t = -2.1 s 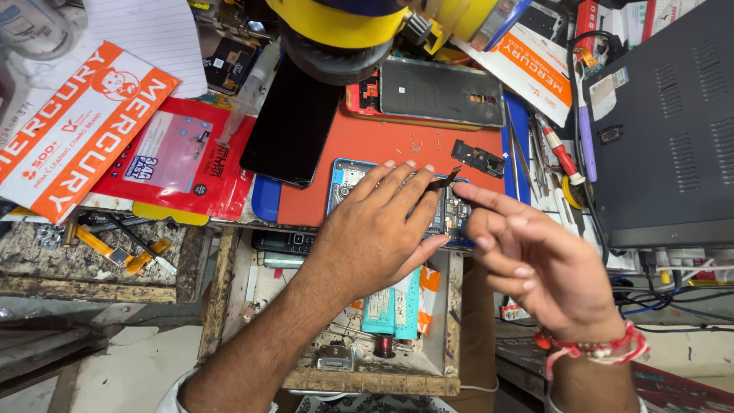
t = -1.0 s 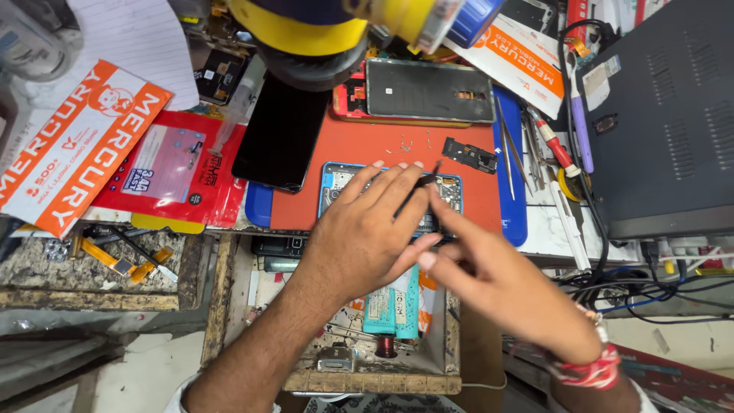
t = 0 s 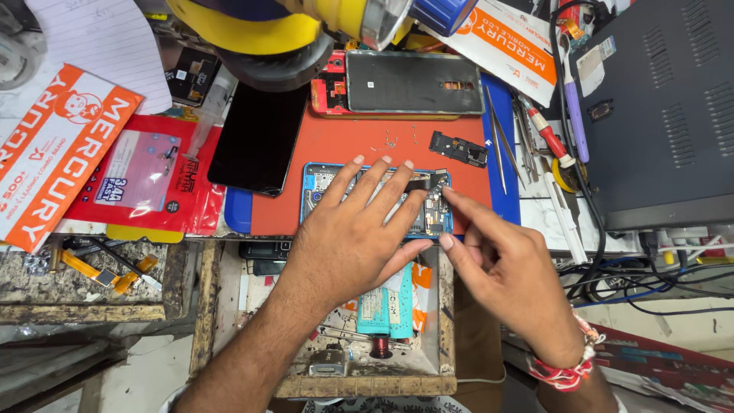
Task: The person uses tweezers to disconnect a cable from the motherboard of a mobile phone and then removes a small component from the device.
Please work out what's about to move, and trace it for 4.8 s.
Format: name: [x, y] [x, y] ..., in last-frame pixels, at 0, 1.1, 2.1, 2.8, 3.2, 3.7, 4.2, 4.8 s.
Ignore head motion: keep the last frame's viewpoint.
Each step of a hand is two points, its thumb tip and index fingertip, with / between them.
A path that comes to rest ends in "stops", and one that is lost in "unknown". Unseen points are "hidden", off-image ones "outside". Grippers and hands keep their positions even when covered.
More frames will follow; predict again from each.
metal tweezers: [502, 140] [502, 140] [502, 140] [502, 140] [502, 140] [502, 140] [504, 140] [577, 171]
left hand: [427, 249]/[415, 190] [428, 249]/[415, 189] [427, 248]/[413, 188] [425, 248]/[413, 188] [424, 248]/[412, 189] [423, 249]/[415, 190] [423, 250]/[418, 194] [407, 275]/[415, 208]
right hand: [448, 243]/[449, 195] [440, 201]/[450, 198] [439, 196]/[451, 180] [442, 197]/[452, 186] [443, 227]/[438, 201] [466, 218]/[463, 184] [500, 159]/[524, 160] [538, 212]/[556, 169]

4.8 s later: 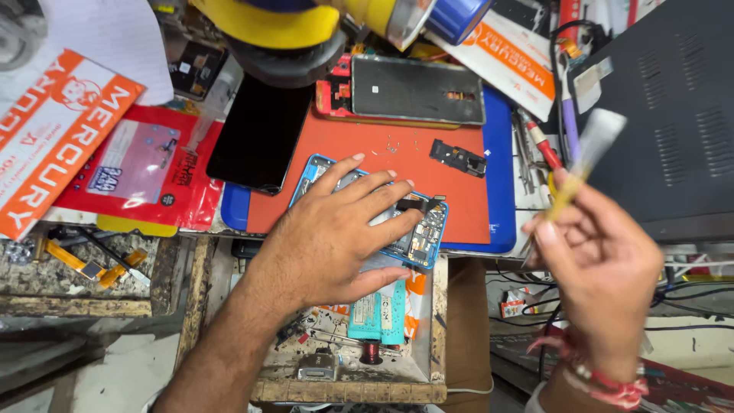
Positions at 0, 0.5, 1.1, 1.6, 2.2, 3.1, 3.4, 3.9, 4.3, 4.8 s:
opened blue-framed phone: [370, 211] [367, 220] [363, 198] [364, 196] [367, 195] [370, 195] [365, 195] [369, 195] [374, 187] [372, 188]
metal tweezers: [570, 186] [517, 279] [488, 289] [479, 289] [490, 291] [496, 304] [506, 290] [498, 294] [467, 287] [460, 294]
left hand: [401, 281]/[412, 215] [452, 279]/[418, 233] [387, 282]/[399, 237] [394, 273]/[387, 263] [415, 269]/[413, 250] [419, 261]/[423, 247] [414, 261]/[422, 236] [422, 272]/[387, 237] [385, 286]/[379, 242] [387, 286]/[381, 232]
right hand: [532, 224]/[550, 184] [484, 262]/[498, 259] [455, 265]/[465, 266] [447, 255]/[463, 260] [476, 277]/[497, 273] [478, 286]/[502, 291] [490, 278]/[517, 276] [475, 277]/[498, 274] [436, 271]/[460, 269] [421, 276]/[438, 266]

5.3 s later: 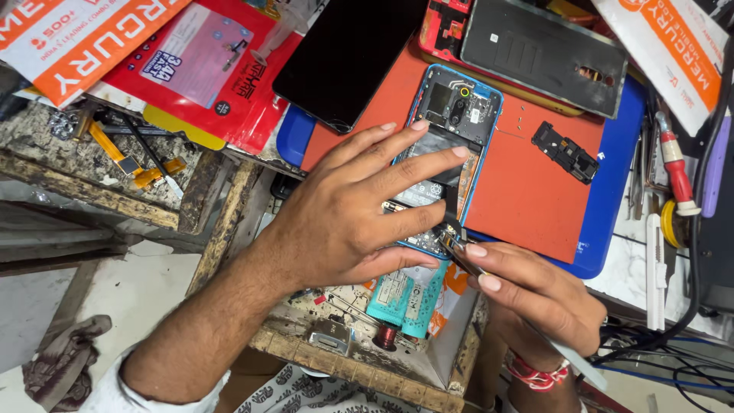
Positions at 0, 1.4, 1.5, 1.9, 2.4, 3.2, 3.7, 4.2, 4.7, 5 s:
metal tweezers: [525, 314] [473, 321] [471, 321] [500, 327] [472, 313] [518, 321] [491, 323] [518, 337] [488, 327] [521, 323]
left hand: [426, 277]/[435, 216] [422, 277]/[434, 218] [423, 277]/[433, 218] [421, 278]/[431, 218] [424, 274]/[430, 216] [431, 275]/[438, 230] [413, 251]/[430, 229] [407, 248]/[427, 223] stops
right hand: [476, 276]/[490, 266] [445, 292]/[456, 293] [445, 293]/[458, 294] [459, 282]/[475, 286] [446, 292]/[455, 286] [487, 275]/[504, 281] [451, 284]/[465, 281] [491, 289]/[497, 282] [447, 285]/[460, 276] [489, 283]/[493, 270]

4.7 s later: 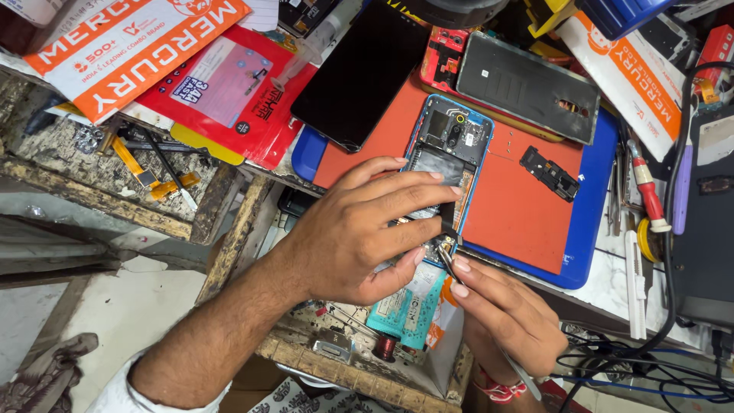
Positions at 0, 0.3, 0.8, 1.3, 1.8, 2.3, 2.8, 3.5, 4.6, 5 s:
opened blue-framed phone: [439, 182] [440, 183] [436, 185] [438, 185] [438, 184] [435, 188] [460, 203] [444, 225] [430, 256] [438, 250]
metal tweezers: [490, 324] [518, 321] [563, 317] [482, 354] [458, 302] [464, 308] [453, 336] [567, 325] [489, 233] [469, 224]
left hand: [412, 254]/[433, 230] [412, 254]/[432, 231] [429, 281]/[437, 219] [430, 279]/[441, 248] [412, 253]/[414, 241] [414, 254]/[416, 241] [434, 294]/[466, 229] [462, 280]/[446, 193] [404, 267]/[390, 157] [419, 249]/[429, 149]
right hand: [450, 287]/[462, 278] [487, 285]/[491, 273] [532, 277]/[547, 275] [481, 308]/[479, 279] [456, 282]/[447, 238] [441, 283]/[446, 238] [480, 276]/[470, 248] [552, 263]/[562, 224] [478, 225]/[462, 189] [449, 222]/[451, 179]

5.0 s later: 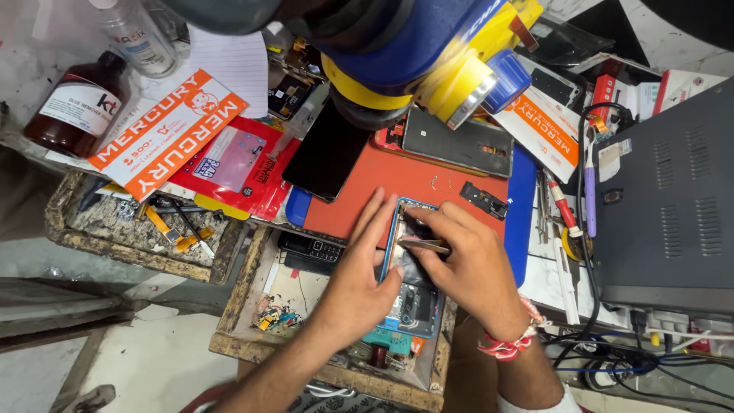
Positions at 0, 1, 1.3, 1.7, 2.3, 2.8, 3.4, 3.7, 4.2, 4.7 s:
opened blue-framed phone: [411, 268] [415, 261] [416, 261] [419, 256] [412, 263] stops
metal tweezers: [431, 245] [442, 258] [444, 260] [446, 261] [446, 261] [447, 261] [441, 267] [444, 266] [522, 266] [486, 250]
left hand: [397, 269]/[394, 192] [406, 264]/[406, 240] [419, 273]/[418, 238] [433, 308]/[413, 269] [421, 255]/[401, 250] [418, 256]/[406, 201] [411, 246]/[399, 197] [405, 230]/[401, 198] stops
right hand: [417, 246]/[413, 213] [430, 238]/[428, 215] [430, 239]/[428, 217] [430, 238]/[428, 214] [429, 239]/[428, 217] [429, 239]/[428, 215] [430, 243]/[415, 217] [433, 246]/[427, 219] [494, 239]/[469, 239] [449, 239]/[463, 220]

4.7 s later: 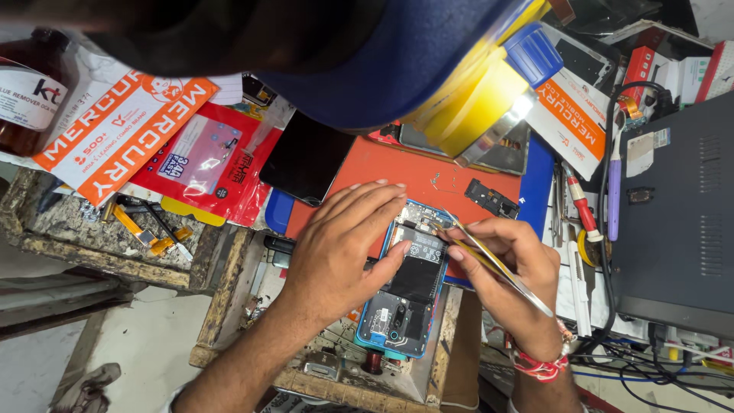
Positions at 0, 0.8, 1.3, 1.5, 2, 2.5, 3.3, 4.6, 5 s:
metal tweezers: [498, 265] [490, 265] [490, 265] [491, 259] [484, 271] [476, 274] [476, 274] [486, 265] [485, 262]
left hand: [405, 245]/[403, 198] [405, 249]/[407, 230] [405, 248]/[407, 229] [405, 248]/[407, 229] [404, 248]/[406, 228] [406, 249]/[404, 230] [398, 254]/[401, 234] [398, 257]/[401, 234] [405, 289]/[411, 244]
right hand: [454, 248]/[471, 227] [448, 254]/[459, 238] [456, 258]/[446, 240] [464, 258]/[444, 242] [458, 265]/[442, 250] [457, 271]/[440, 253] [459, 275]/[441, 254] [449, 257]/[449, 245] [449, 253]/[451, 243]

